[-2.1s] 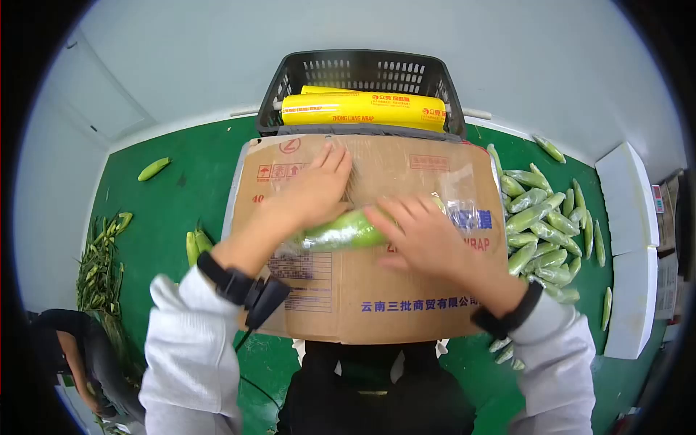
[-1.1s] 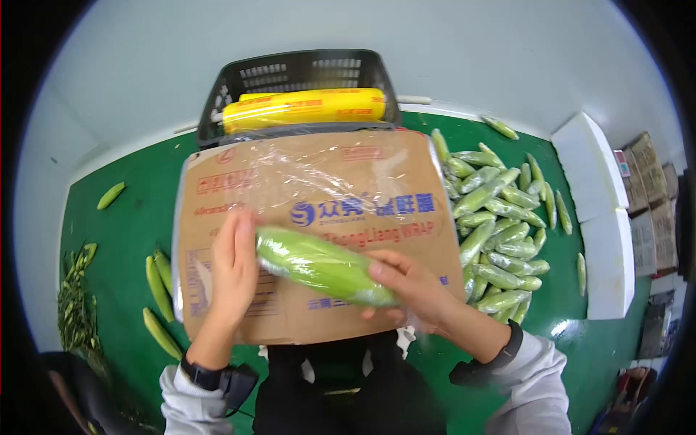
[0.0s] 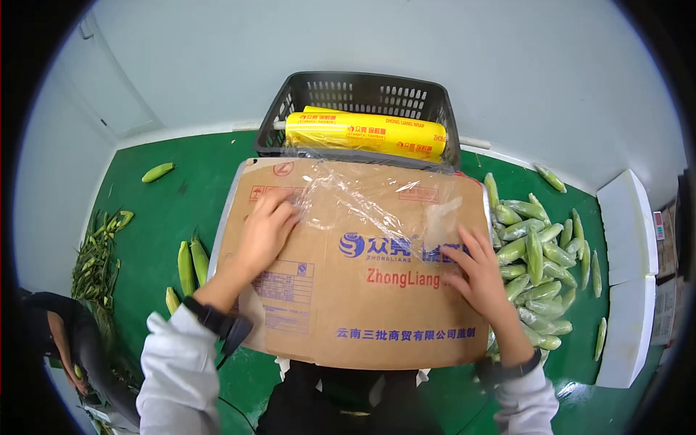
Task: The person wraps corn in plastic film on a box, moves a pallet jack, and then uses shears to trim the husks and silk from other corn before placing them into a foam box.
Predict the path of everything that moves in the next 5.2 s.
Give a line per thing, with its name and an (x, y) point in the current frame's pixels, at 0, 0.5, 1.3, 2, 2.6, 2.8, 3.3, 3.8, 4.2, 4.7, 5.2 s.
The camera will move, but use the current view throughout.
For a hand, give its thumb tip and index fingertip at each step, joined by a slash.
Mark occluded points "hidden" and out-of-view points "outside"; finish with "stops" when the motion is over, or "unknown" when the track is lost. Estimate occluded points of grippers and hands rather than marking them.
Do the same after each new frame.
green corn cob: hidden (177, 271) (324, 305) (341, 295) (332, 271) (333, 244) (421, 353) (361, 338) (433, 331) (525, 332) (549, 255)
clear plastic film: (364, 201) (342, 274) (354, 269) (332, 248) (353, 213) (359, 197) (366, 200) stops
left hand: (297, 219)/(295, 204) (203, 312)/(196, 301) (275, 339)/(286, 294) (231, 273)/(231, 272) (322, 237)/(324, 195) (317, 225)/(332, 183) (361, 295)/(374, 253) (283, 245)/(299, 255) (357, 337)/(370, 330) (426, 400)/(454, 320) (296, 299)/(294, 259)
right hand: (457, 273)/(458, 244) (448, 352)/(449, 353) (442, 356)/(443, 353) (367, 288)/(379, 271) (359, 321)/(349, 275) (347, 268)/(343, 229) (426, 374)/(416, 344) (396, 365)/(380, 335) (544, 258)/(525, 249) (598, 324)/(564, 293) (527, 281)/(534, 258)

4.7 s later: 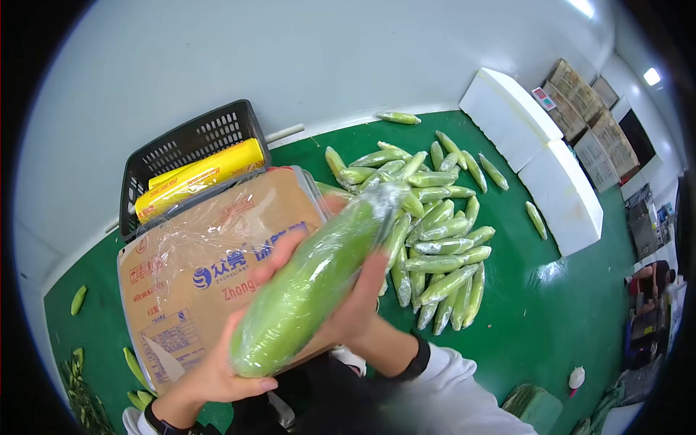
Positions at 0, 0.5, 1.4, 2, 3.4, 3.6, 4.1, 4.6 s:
green corn cob: (313, 283) (378, 189) hidden hidden hidden hidden hidden hidden
green corn cob: (136, 368) (136, 368) (124, 367) (125, 353) (169, 294) (189, 321) (223, 351) (197, 339)
clear plastic film: (207, 239) (207, 239) (233, 308) (236, 308) (201, 239) (211, 236) stops
left hand: (280, 378)/(258, 300) (183, 340)/(164, 311) (145, 372)/(126, 369) (149, 386)/(117, 349) (178, 272)/(173, 238) (177, 278)/(173, 247) (175, 310)/(164, 282) (144, 309)/(167, 315)
right hand: (388, 234)/(304, 230) (367, 225)/(369, 201) (324, 346)/(326, 345) (311, 349)/(315, 350) (195, 299)/(179, 275) (209, 328)/(193, 304) (225, 333)/(236, 351) (228, 355)/(218, 318)

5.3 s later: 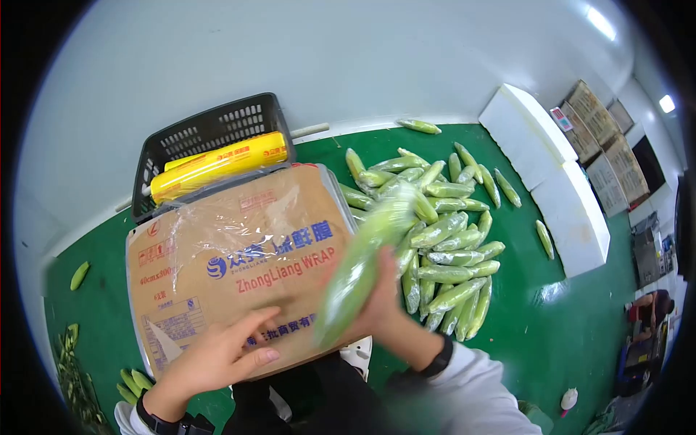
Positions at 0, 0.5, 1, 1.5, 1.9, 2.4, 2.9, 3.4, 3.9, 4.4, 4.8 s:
green corn cob: (142, 381) (142, 381) (142, 381) (159, 390) (163, 334) (216, 317) (245, 335) (205, 295) (234, 340) (268, 320) (295, 260)
clear plastic film: (223, 223) (230, 230) (232, 319) (251, 300) (240, 298) (223, 277) (214, 269) (224, 233) (208, 227) stops
left hand: (270, 348)/(268, 313) (174, 291)/(161, 268) (189, 424)/(187, 421) (160, 393)/(152, 393) (168, 371)/(146, 334) (212, 371)/(179, 336) (236, 354)/(227, 321) (193, 258)/(193, 233) (185, 270)/(162, 218) (205, 307)/(233, 330) (270, 340)/(264, 287)
right hand: (388, 244)/(338, 254) (310, 257)/(299, 232) (332, 326)/(336, 327) (328, 336)/(329, 338) (321, 339)/(323, 338) (234, 305)/(237, 281) (243, 320)/(259, 305) (223, 305)/(207, 277) (247, 312)/(224, 359) (289, 285)/(286, 258) (312, 229)/(288, 216)

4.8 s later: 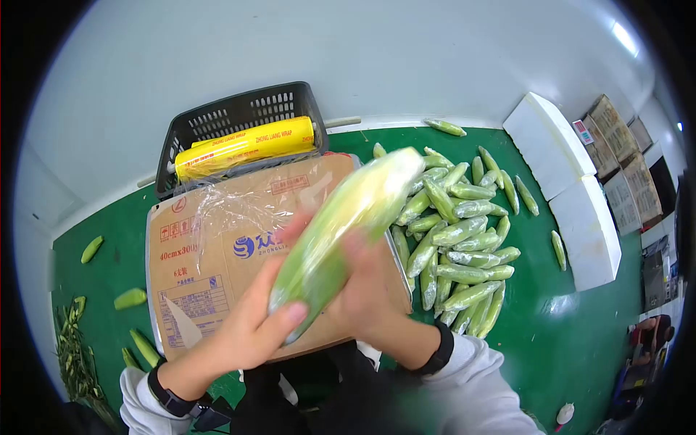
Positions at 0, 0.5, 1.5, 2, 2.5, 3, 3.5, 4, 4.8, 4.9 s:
green corn cob: (146, 348) (146, 348) (158, 328) (237, 313) (239, 303) (247, 313) (248, 329) (221, 317) (370, 356) (415, 350)
clear plastic film: (239, 207) (239, 207) (238, 288) (237, 284) (231, 254) (226, 236) (244, 209) stops
left hand: (309, 317)/(303, 266) (225, 312)/(218, 282) (169, 332)/(156, 337) (224, 343)/(221, 303) (189, 369)/(186, 355) (258, 320)/(237, 274) (219, 247)/(221, 208) (185, 254)/(210, 212) (332, 334)/(340, 349) (348, 322)/(369, 349)
right hand: (368, 209)/(337, 196) (426, 172)/(423, 169) (357, 330)/(358, 330) (351, 340)/(352, 338) (260, 304)/(263, 274) (256, 297)/(264, 268) (281, 342)/(264, 310) (275, 276)/(235, 353) (413, 374)/(395, 328) (466, 336)/(460, 285)

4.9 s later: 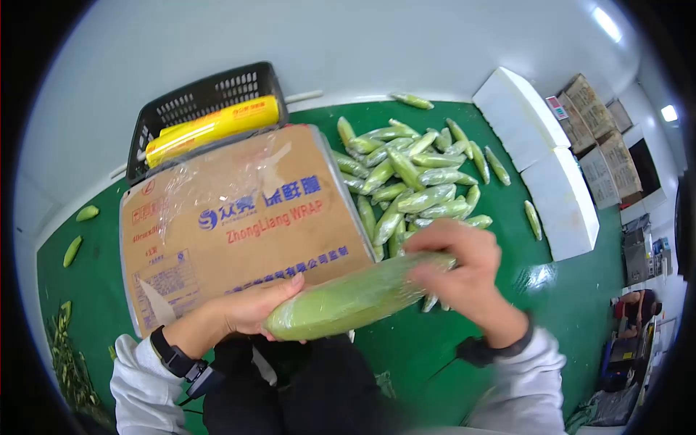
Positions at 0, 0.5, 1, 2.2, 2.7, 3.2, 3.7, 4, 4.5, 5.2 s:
green corn cob: (359, 296) (344, 199) hidden hidden hidden hidden hidden hidden hidden hidden
green corn cob: (125, 372) (125, 372) (125, 372) (125, 372) (127, 371) (135, 388) (223, 267) (206, 259) (205, 261) (181, 243)
clear plastic film: (207, 185) (207, 185) (207, 185) (240, 259) (272, 241) (251, 252) (234, 231) (227, 223) (224, 216) (239, 186)
left hand: (300, 278)/(328, 309) (311, 276)/(319, 220) (183, 283)/(174, 254) (176, 372)/(172, 368) (138, 374)/(126, 377) (144, 406)/(141, 390) (220, 298)/(215, 252) (209, 355)/(181, 322) (143, 302)/(141, 291) (184, 224)/(175, 188)
right hand: (410, 277)/(402, 227) (353, 203)/(322, 199) (334, 221)/(323, 179) (299, 299)/(305, 299) (316, 288)/(323, 288) (306, 294)/(308, 294) (272, 270)/(270, 252) (225, 260)/(226, 230) (224, 263)/(226, 231) (213, 274)/(186, 240)

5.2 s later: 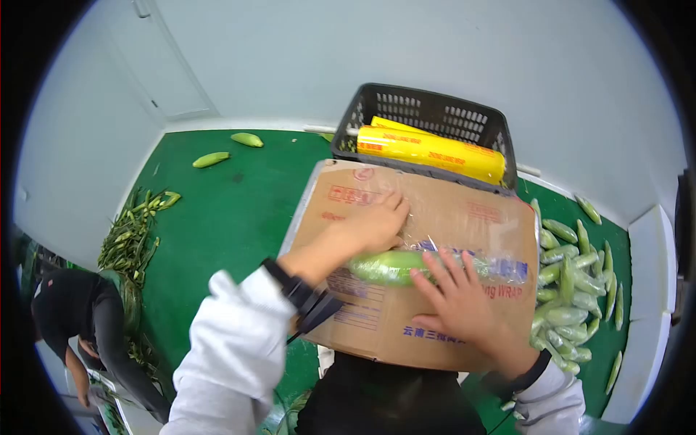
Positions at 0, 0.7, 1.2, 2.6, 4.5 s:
green corn cob: (408, 268) (490, 375) (506, 391) hidden hidden
clear plastic film: (435, 217) (415, 203) (415, 203) (415, 203) hidden
left hand: (403, 241)/(408, 200) (446, 300)/(459, 258) (503, 220)/(543, 174) (404, 315)/(408, 293) (63, 234)/(71, 237)
right hand: (421, 313)/(423, 273) (496, 365)/(489, 346) (549, 342)/outside (571, 335)/(576, 343) (218, 158)/(227, 165)

